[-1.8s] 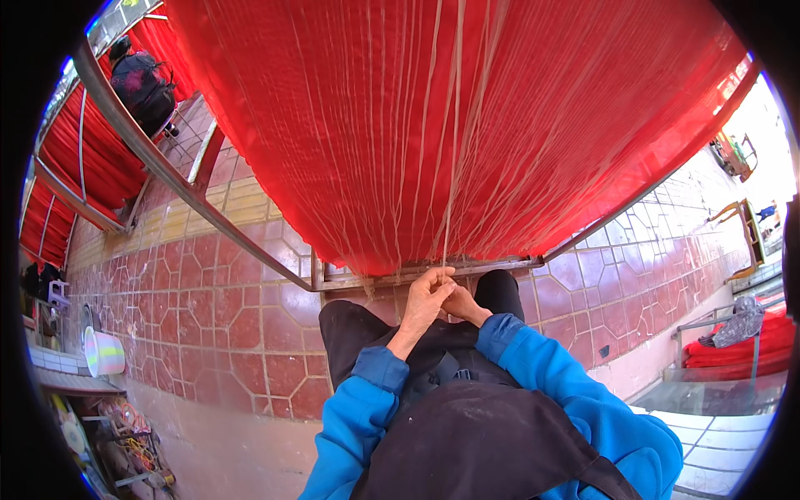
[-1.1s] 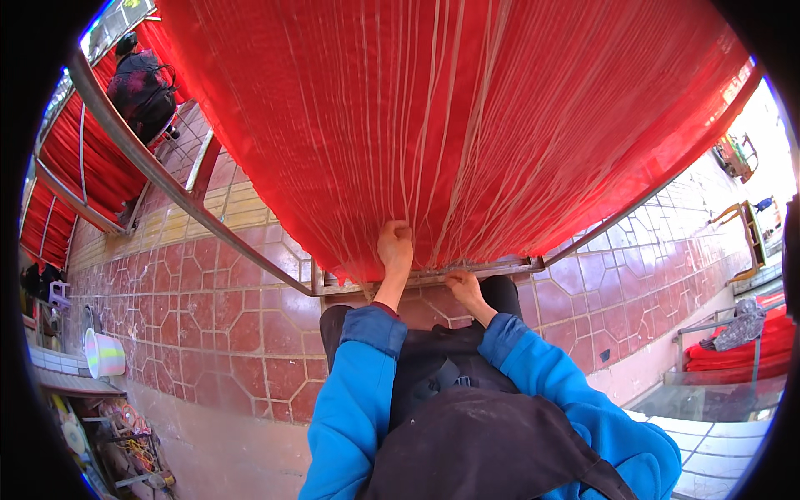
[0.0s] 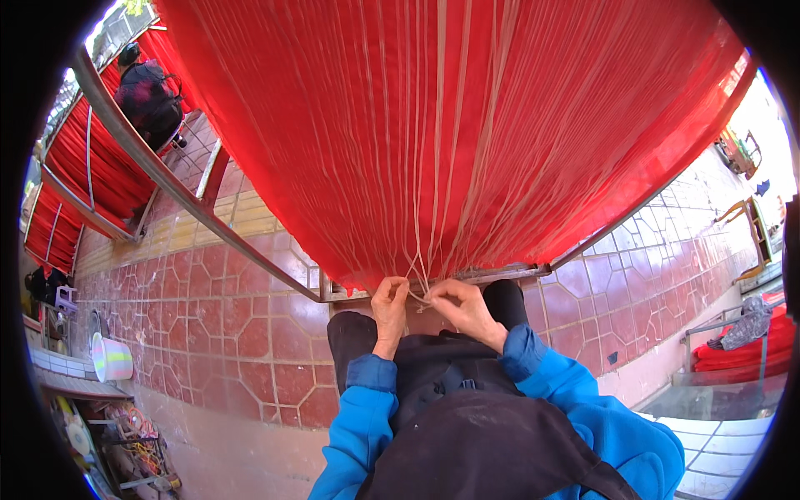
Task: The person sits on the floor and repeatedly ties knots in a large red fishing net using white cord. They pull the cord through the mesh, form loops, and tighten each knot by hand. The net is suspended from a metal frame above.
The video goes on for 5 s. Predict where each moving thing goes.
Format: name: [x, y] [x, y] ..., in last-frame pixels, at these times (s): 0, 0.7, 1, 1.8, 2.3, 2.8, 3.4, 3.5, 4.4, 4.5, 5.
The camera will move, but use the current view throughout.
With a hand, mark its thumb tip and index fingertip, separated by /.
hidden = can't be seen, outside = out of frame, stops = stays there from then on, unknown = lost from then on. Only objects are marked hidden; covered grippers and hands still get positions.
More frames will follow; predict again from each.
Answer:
white cord strands: [420, 260] [419, 261] [422, 246] [443, 169] [497, 34] [543, 53] [461, 187] [468, 187] [468, 189] [466, 187] [409, 170]
left hand: [405, 284]/[404, 282] [409, 299]/[418, 294] [432, 328]/[440, 320] [449, 304]/[451, 260] [481, 344]/[489, 320] [494, 371]/[507, 351] [428, 337]/[424, 334] [426, 340]/[422, 334] [400, 219]/[388, 208] [403, 202]/[391, 194] [411, 247]/[405, 249]
right hand: [433, 299]/[431, 297] [440, 335]/[435, 332] [445, 300]/[426, 304] [455, 313]/[441, 310] [555, 272]/[495, 266] [559, 373]/[520, 383] [448, 288]/[441, 290] [455, 280]/[448, 285] [464, 269]/[463, 266] [465, 268]/[466, 260] [430, 229]/[421, 220]

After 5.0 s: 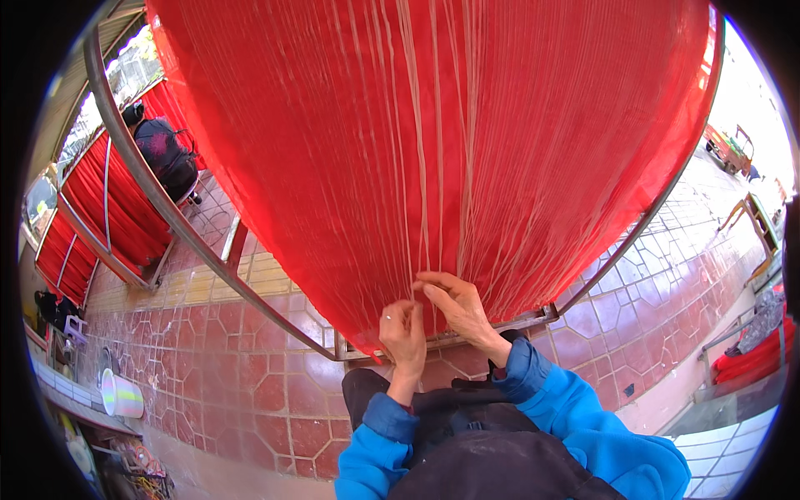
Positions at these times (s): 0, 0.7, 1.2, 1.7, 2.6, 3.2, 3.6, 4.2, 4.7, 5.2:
white cord strands: [410, 237] [444, 196] [432, 163] [459, 251] [463, 270] [458, 275] [407, 259] [411, 284] [414, 293] [421, 309]
left hand: [417, 307]/[411, 308] [379, 372]/[432, 304] [470, 392]/[479, 364] [449, 375]/[447, 362] [406, 288]/[401, 291] [407, 288]/[401, 290] [406, 298]/[402, 299] [413, 321]/[409, 320] [418, 334]/[414, 335] [407, 337]/[407, 333]
right hand: [432, 289]/[423, 281] [481, 436]/[464, 442] [491, 340]/[443, 321] [439, 344]/[431, 347] [465, 332]/[463, 329] [449, 327]/[442, 326] [443, 396]/[428, 394] [428, 492]/[417, 476] [418, 322]/[421, 319] [430, 334]/[432, 332]

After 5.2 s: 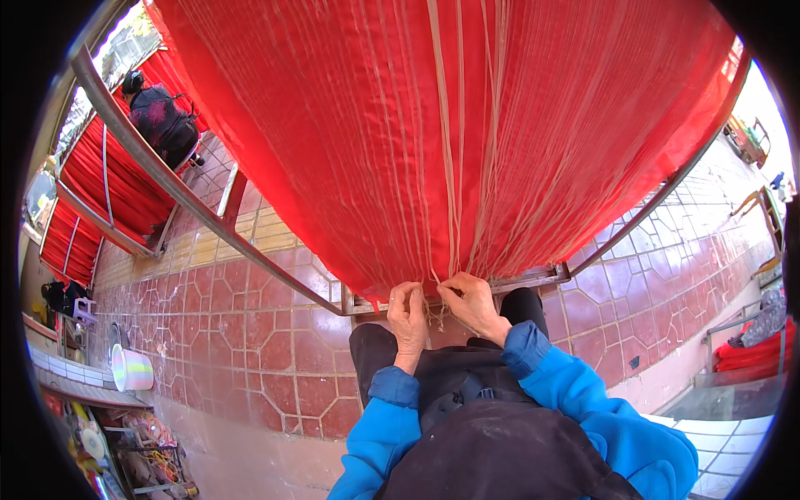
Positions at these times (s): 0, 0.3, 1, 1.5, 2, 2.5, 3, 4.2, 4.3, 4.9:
white cord strands: [432, 262] [431, 260] [435, 205] [441, 140] [450, 52] [690, 35] [482, 134] [452, 214] [455, 219] [415, 257]
left hand: [417, 292]/[417, 288] [424, 288]/[435, 287] [446, 319]/[456, 311] [445, 316]/[458, 267] [490, 338]/[500, 309] [527, 352]/[537, 332] [476, 319]/[482, 306] [420, 248]/[417, 247] [420, 257]/[417, 256] [417, 285]/[417, 282]
right hand: [442, 289]/[443, 288] [444, 334]/[444, 334] [450, 273]/[432, 273] [454, 325]/[437, 324] [513, 295]/[462, 278] [685, 486]/outside [471, 315]/[452, 310] [448, 277]/[441, 277] [448, 275]/[443, 275] [438, 281]/[440, 272]

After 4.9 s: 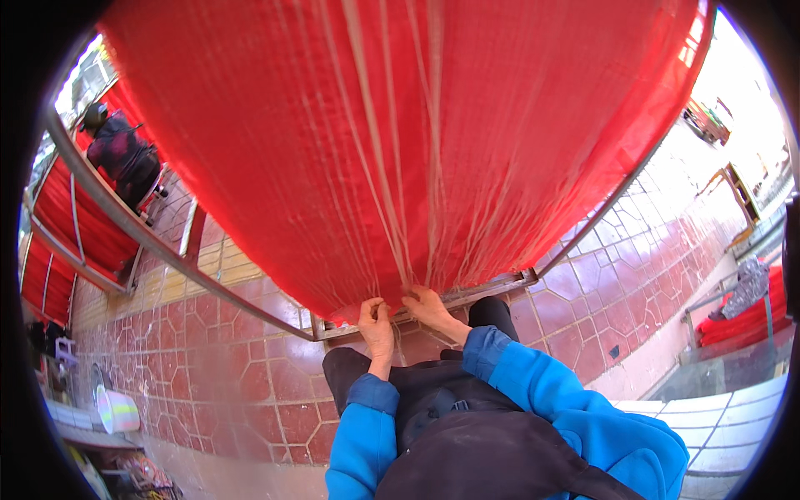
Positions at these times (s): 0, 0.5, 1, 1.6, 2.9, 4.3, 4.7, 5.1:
white cord strands: [378, 278] [383, 265] [375, 263] [370, 215] [385, 204] [401, 244] [403, 247] [356, 231]
left hand: [382, 306]/[382, 302] [392, 315]/[391, 312] [372, 309]/[378, 303] [413, 391]/[427, 374] [386, 307]/[390, 296] [372, 259]/[366, 260] [367, 249]/[363, 252] [368, 266]/[365, 266]
right hand: [403, 299]/[404, 290] [385, 286]/[382, 277] [394, 336]/[389, 336] [403, 346]/[389, 352] [409, 358]/[399, 363] [412, 304]/[404, 303] [416, 304]/[408, 305] [419, 296]/[415, 289]

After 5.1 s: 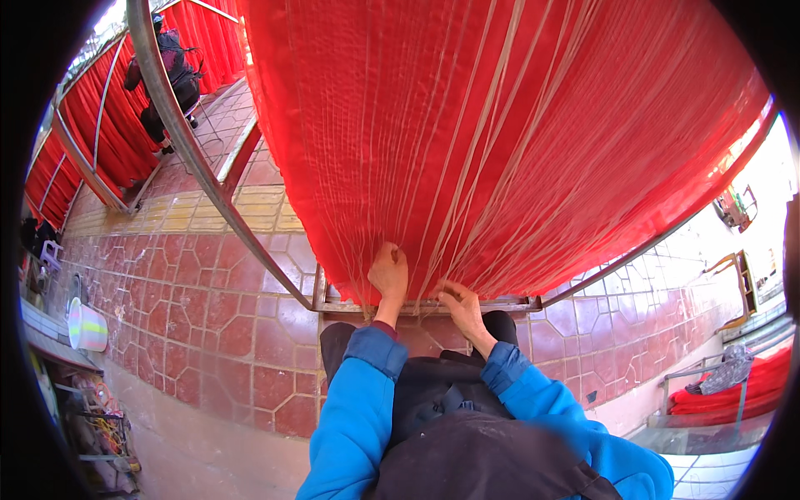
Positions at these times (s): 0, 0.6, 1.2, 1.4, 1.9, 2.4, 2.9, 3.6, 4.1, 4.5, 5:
white cord strands: [395, 212] [408, 257] [419, 247] [422, 233] [443, 216] [460, 166] [530, 72] [675, 78] [482, 184] [451, 250] [439, 255]
left hand: [398, 249]/[394, 249] [407, 298]/[404, 295] [407, 287]/[428, 287] [418, 306]/[427, 299] [412, 330]/[428, 321] [459, 320]/[469, 282] [485, 375]/[503, 351] [442, 328]/[447, 320] [394, 333]/[393, 335] [397, 368]/[396, 362] [395, 277]/[391, 262]
right hand: [441, 292]/[438, 284] [409, 287]/[406, 289] [410, 347]/[408, 349] [420, 336]/[412, 329] [441, 318]/[422, 327] [444, 337]/[422, 330] [553, 345]/[498, 353] outside [444, 380]/[421, 376] [423, 334]/[411, 334] [410, 299]/[403, 303]

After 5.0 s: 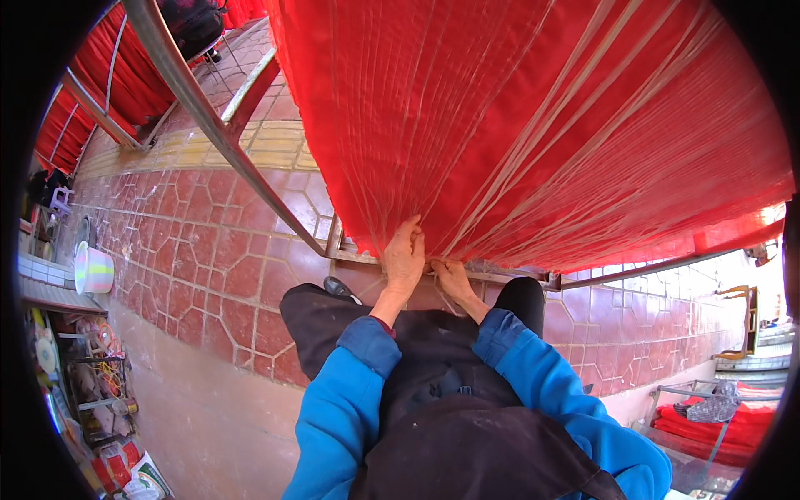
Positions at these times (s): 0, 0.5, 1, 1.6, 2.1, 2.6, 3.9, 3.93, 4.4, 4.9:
white cord strands: [469, 219] [435, 194] [436, 213] [451, 208] [475, 189] [533, 162] hidden hidden hidden [603, 136]
left hand: [419, 238]/[417, 220] [431, 227]/[427, 223] [428, 258]/[425, 257] [436, 256]/[451, 250] [451, 288]/[463, 279] [451, 316]/[495, 258] outside/[664, 391] outside/[665, 413] outside [470, 311]/[475, 305]
right hand: [431, 261]/[423, 263] [441, 251]/[441, 240] [438, 241]/[431, 235] [427, 310]/[424, 309] [478, 248]/[454, 240] [473, 371]/[452, 364] [518, 410]/[480, 381] [507, 389]/[471, 352] [670, 371]/[605, 326] [526, 351]/[496, 322]

